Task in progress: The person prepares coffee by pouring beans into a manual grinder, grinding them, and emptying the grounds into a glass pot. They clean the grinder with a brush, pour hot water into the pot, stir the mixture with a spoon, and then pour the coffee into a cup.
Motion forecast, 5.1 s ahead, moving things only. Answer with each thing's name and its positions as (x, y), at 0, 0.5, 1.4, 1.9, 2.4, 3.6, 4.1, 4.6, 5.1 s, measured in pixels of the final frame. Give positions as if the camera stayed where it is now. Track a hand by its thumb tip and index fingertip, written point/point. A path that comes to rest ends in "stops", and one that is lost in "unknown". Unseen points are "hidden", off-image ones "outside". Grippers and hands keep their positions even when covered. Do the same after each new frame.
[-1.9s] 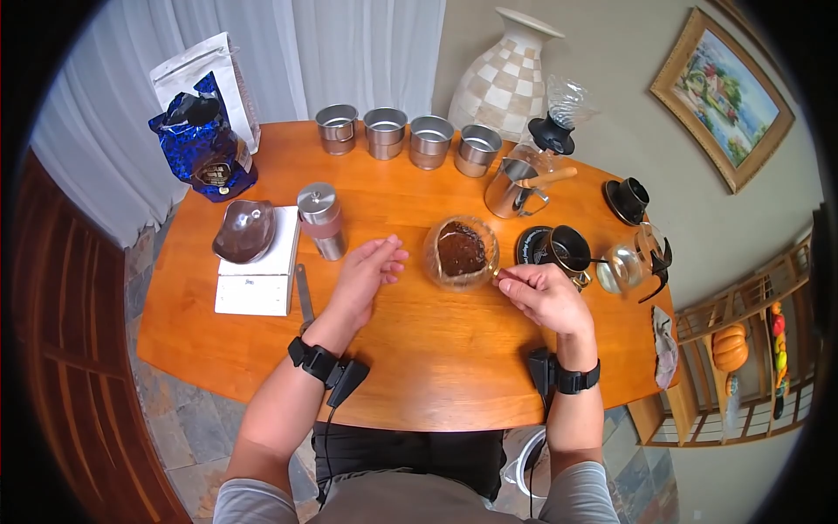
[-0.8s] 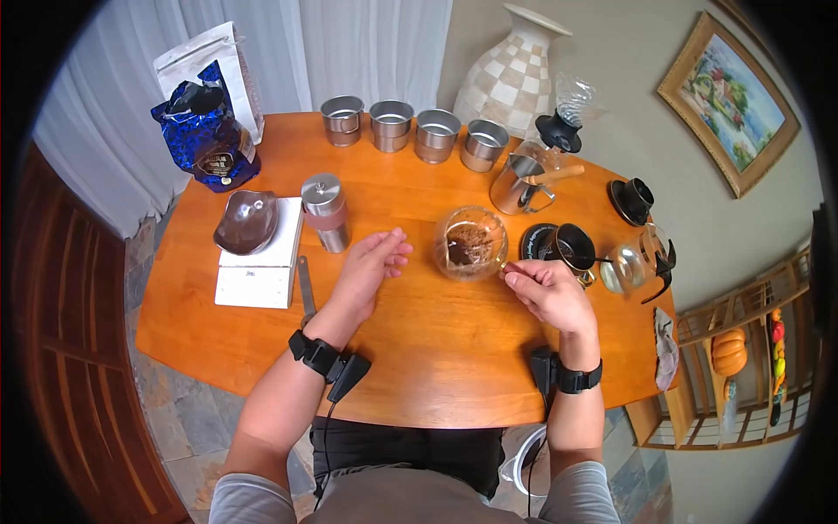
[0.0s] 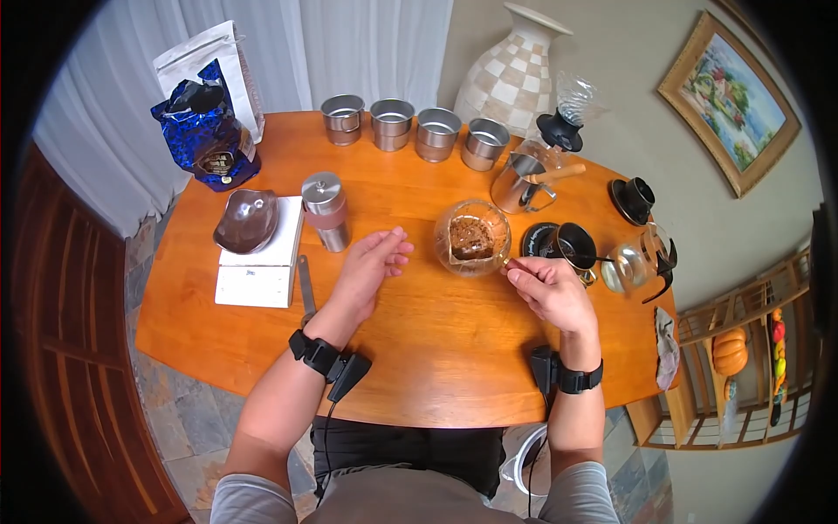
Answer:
ribbed glass pot with wooden handle: (473, 238) (463, 244) (461, 254) (473, 246) (474, 238) (468, 247) (467, 232) (459, 239) (508, 228)
right hand: (509, 275)/(503, 279) (504, 280)/(497, 283) (507, 288)/(505, 286) (512, 280)/(510, 281) (513, 276)/(505, 277) (509, 282)/(504, 288) (507, 280)/(506, 274) (499, 285)/(500, 274) (555, 264)/(536, 278)

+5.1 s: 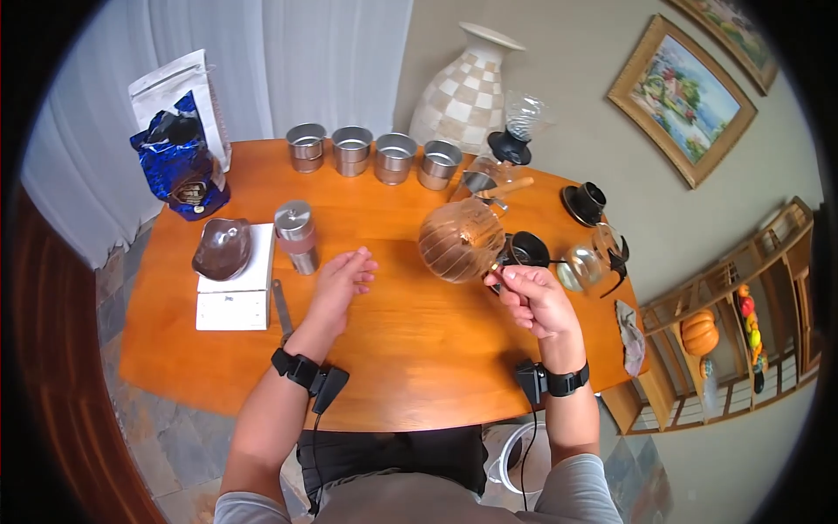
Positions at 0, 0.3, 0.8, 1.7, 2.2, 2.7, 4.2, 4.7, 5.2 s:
ribbed glass pot with wooden handle: (462, 241) (525, 249) (502, 274) (480, 275) (501, 268) (472, 290) (445, 309) (433, 315) (439, 302)
right hand: (507, 270)/(491, 284) (562, 278)/(548, 292) (540, 298)/(529, 313) (524, 296)/(515, 309) (535, 300)/(525, 302) (514, 314)/(505, 321) (488, 334)/(484, 332) (482, 332)/(474, 336) (483, 325)/(477, 319)

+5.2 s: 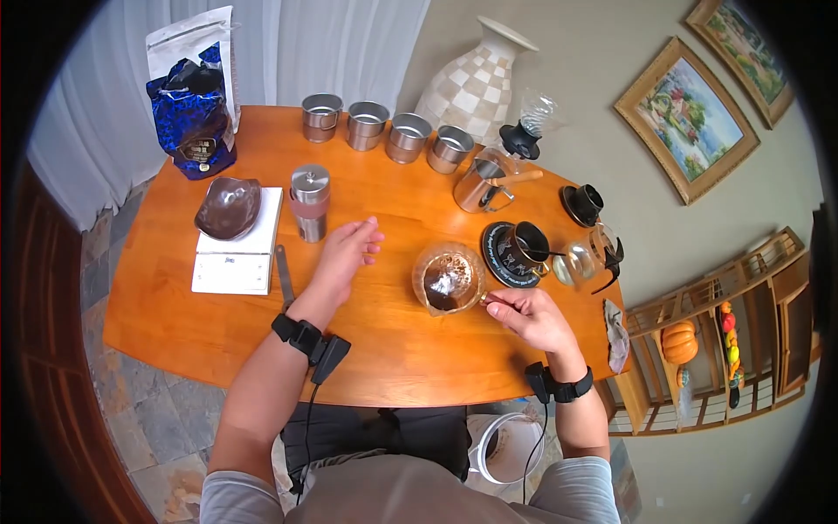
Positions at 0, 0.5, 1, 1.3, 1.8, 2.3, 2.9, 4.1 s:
ribbed glass pot with wooden handle: (448, 279) (445, 275) (487, 255) (524, 247) (560, 233) (580, 228) (577, 226) (569, 219)
right hand: (490, 304)/(483, 300) (487, 299)/(477, 308) (522, 292)/(516, 290) (552, 285)/(548, 282) (578, 271)/(576, 269) (589, 262)/(592, 263) (585, 261)/(589, 262) (574, 259)/(584, 250)

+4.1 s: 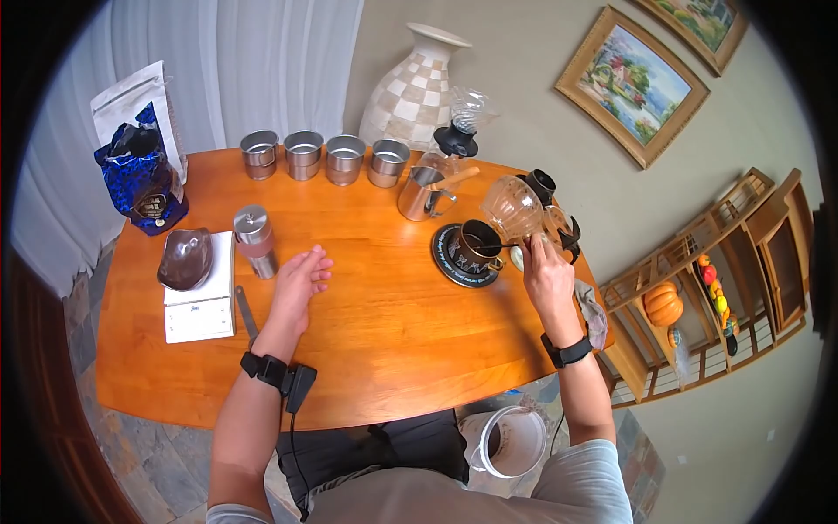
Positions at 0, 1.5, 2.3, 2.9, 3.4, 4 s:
ribbed glass pot with wooden handle: (513, 208) (355, 227) stops
right hand: (525, 248)/(533, 237) (370, 242)/(366, 256) (492, 275)/(492, 275) (507, 228)/(503, 231) (511, 228)/(504, 232) (519, 229)/(514, 232)

